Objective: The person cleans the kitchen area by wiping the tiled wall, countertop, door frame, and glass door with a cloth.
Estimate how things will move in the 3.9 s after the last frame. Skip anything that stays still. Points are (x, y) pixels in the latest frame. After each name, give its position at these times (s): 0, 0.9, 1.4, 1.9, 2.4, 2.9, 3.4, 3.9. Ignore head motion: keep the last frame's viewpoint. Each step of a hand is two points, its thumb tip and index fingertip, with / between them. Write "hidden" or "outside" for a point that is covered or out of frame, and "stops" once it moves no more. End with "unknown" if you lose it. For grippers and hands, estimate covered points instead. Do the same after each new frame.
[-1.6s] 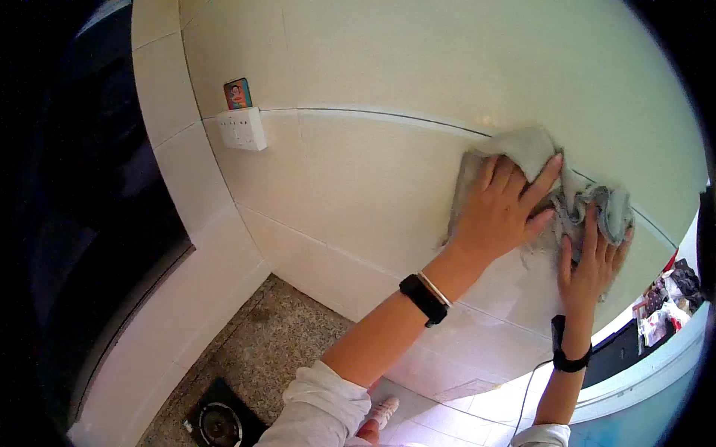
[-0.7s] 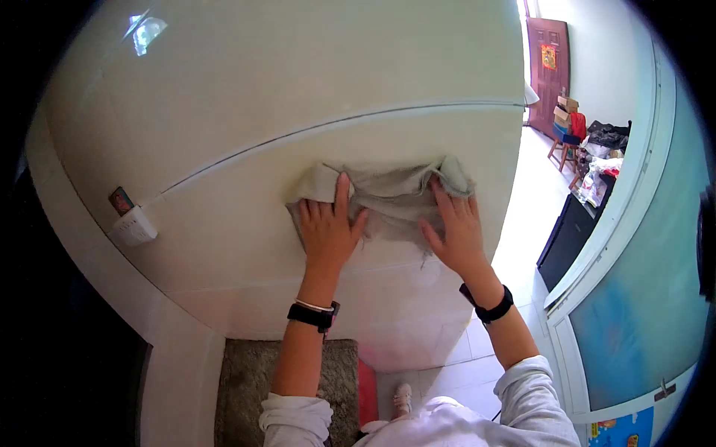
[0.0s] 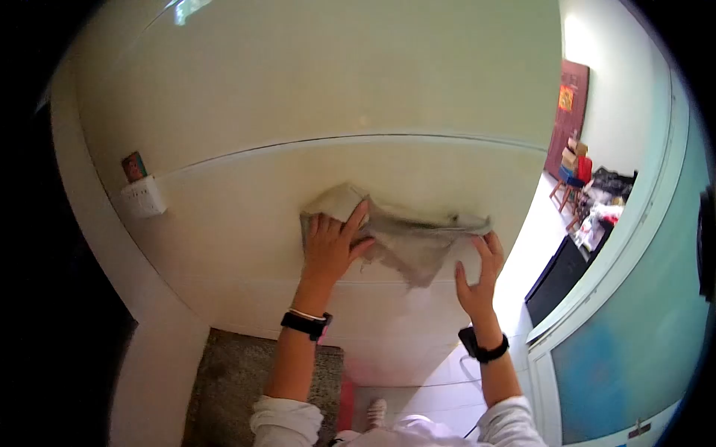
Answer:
grey cleaning cloth: (389, 232) (313, 249) (244, 270) (295, 299) (233, 275) (186, 209) (174, 229) (174, 226)
left hand: (367, 243)/(360, 198) (317, 223)/(282, 208) (229, 252)/(227, 245) (296, 295)/(269, 270) (212, 249)/(214, 244) (177, 177)/(156, 166) (181, 211)/(171, 203) (164, 200)/(154, 196)
right hand: (462, 261)/(476, 236) (508, 243)/(521, 229) (504, 247)/(519, 230) (504, 244)/(520, 228) (504, 247)/(522, 231) (505, 249)/(523, 234) (488, 235)/(507, 220) (498, 235)/(515, 217)

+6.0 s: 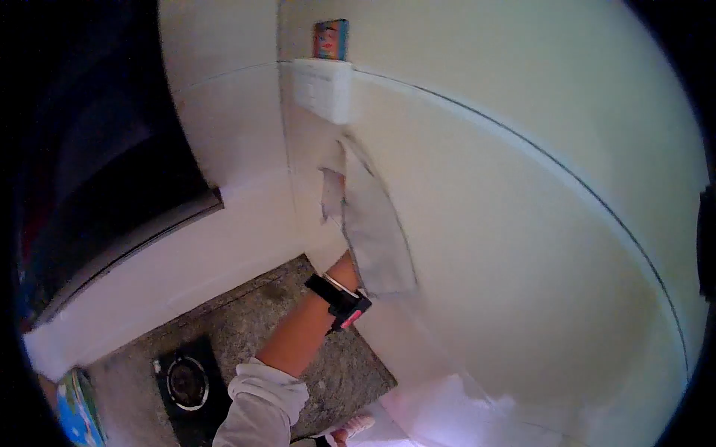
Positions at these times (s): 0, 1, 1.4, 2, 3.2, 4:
grey cleaning cloth: hidden (546, 441) (605, 439) (607, 425) hidden outside

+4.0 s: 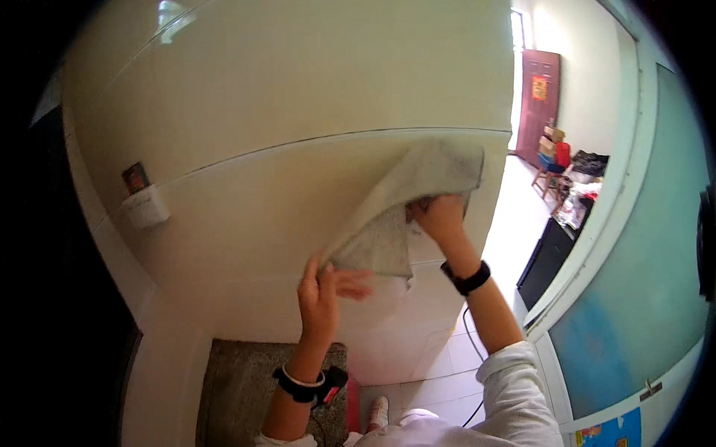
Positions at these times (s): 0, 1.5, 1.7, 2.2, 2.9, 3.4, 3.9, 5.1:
grey cleaning cloth: (401, 207) (321, 200) (284, 211) (296, 221) (290, 221) (309, 260) (362, 330) outside
left hand: (332, 263)/(333, 245) (318, 174)/(277, 155) (317, 174)/(278, 146) (315, 179)/(278, 150) (312, 181)/(278, 149) (338, 242)/(309, 214) (376, 330)/(360, 309) outside
right hand: (415, 199)/(419, 181) (445, 180)/(445, 153) (445, 178)/(444, 151) (445, 179)/(442, 153) (443, 176)/(442, 152) (444, 175)/(442, 151) (440, 174)/(439, 151) (433, 178)/(433, 153)

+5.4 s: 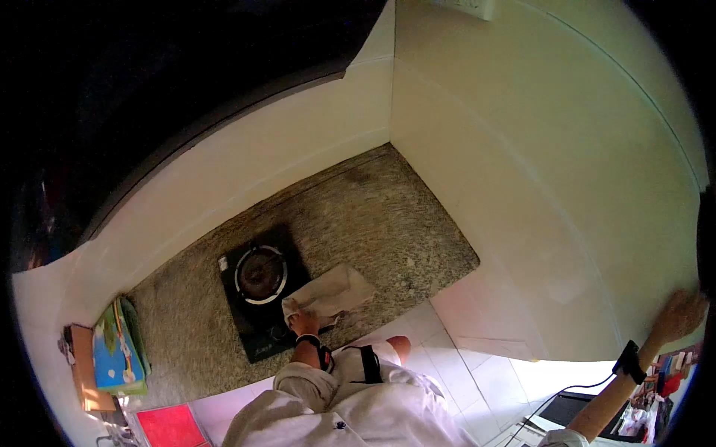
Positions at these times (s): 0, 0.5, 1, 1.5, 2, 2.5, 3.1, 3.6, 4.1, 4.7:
grey cleaning cloth: (328, 295) (299, 308) (284, 319) (265, 330) (258, 344) (258, 345) (259, 343) (256, 336) (272, 327) (245, 355)
left hand: (312, 308)/(293, 299) (274, 322)/(264, 313) (261, 352)/(251, 334) (254, 375)/(245, 353) (246, 382)/(245, 366) (243, 381)/(243, 366) (244, 378)/(243, 362) (243, 381)/(239, 362) (251, 382)/(256, 370) (205, 374)/(203, 356)

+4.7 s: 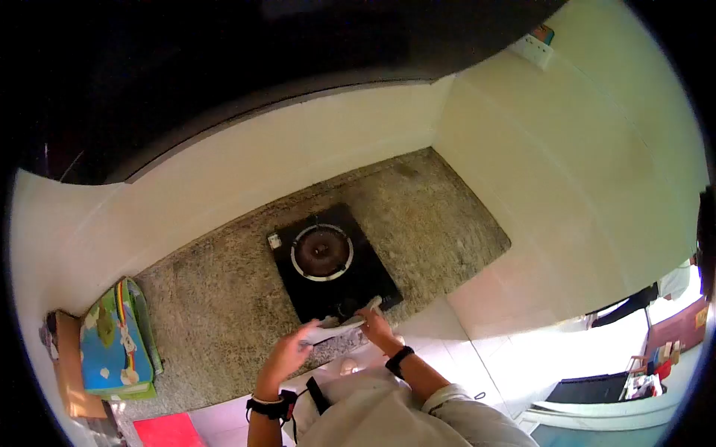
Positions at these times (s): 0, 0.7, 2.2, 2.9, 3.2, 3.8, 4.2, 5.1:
grey cleaning cloth: (340, 325) (281, 321) (263, 365) (237, 337) (233, 320) (220, 285) (214, 270) (212, 263)
left hand: (306, 346)/(306, 323) (275, 359)/(275, 357) (243, 379)/(232, 373) (245, 346)/(221, 344) (247, 334)/(218, 321) (231, 300)/(210, 280) (224, 285)/(204, 266) (216, 268)/(201, 260)
right hand: (360, 329)/(357, 315) (287, 361)/(273, 343) (280, 339)/(273, 337) (253, 340)/(242, 321) (248, 328)/(238, 311) (234, 297)/(230, 282) (226, 281)/(218, 265) (220, 264)/(217, 250)

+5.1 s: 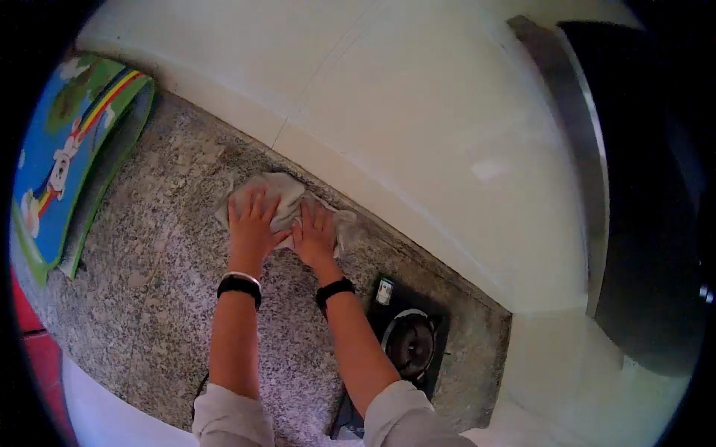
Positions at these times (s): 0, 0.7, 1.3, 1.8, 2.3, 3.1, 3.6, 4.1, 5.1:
grey cleaning cloth: (285, 212) (267, 386) outside (431, 436) (455, 422) (469, 408) (469, 409) (453, 420) outside
left hand: (287, 230)/(278, 194) (262, 410)/(248, 390) outside outside/(426, 439) (437, 437)/(451, 419) (452, 425)/(463, 403) (451, 422)/(462, 402) (437, 434)/(445, 417) outside
right hand: (291, 224)/(305, 201) (271, 403)/(270, 377) outside (429, 440)/(442, 429) (454, 425)/(466, 418) (470, 410)/(478, 404) (471, 410)/(479, 405) (451, 429)/(456, 419) outside

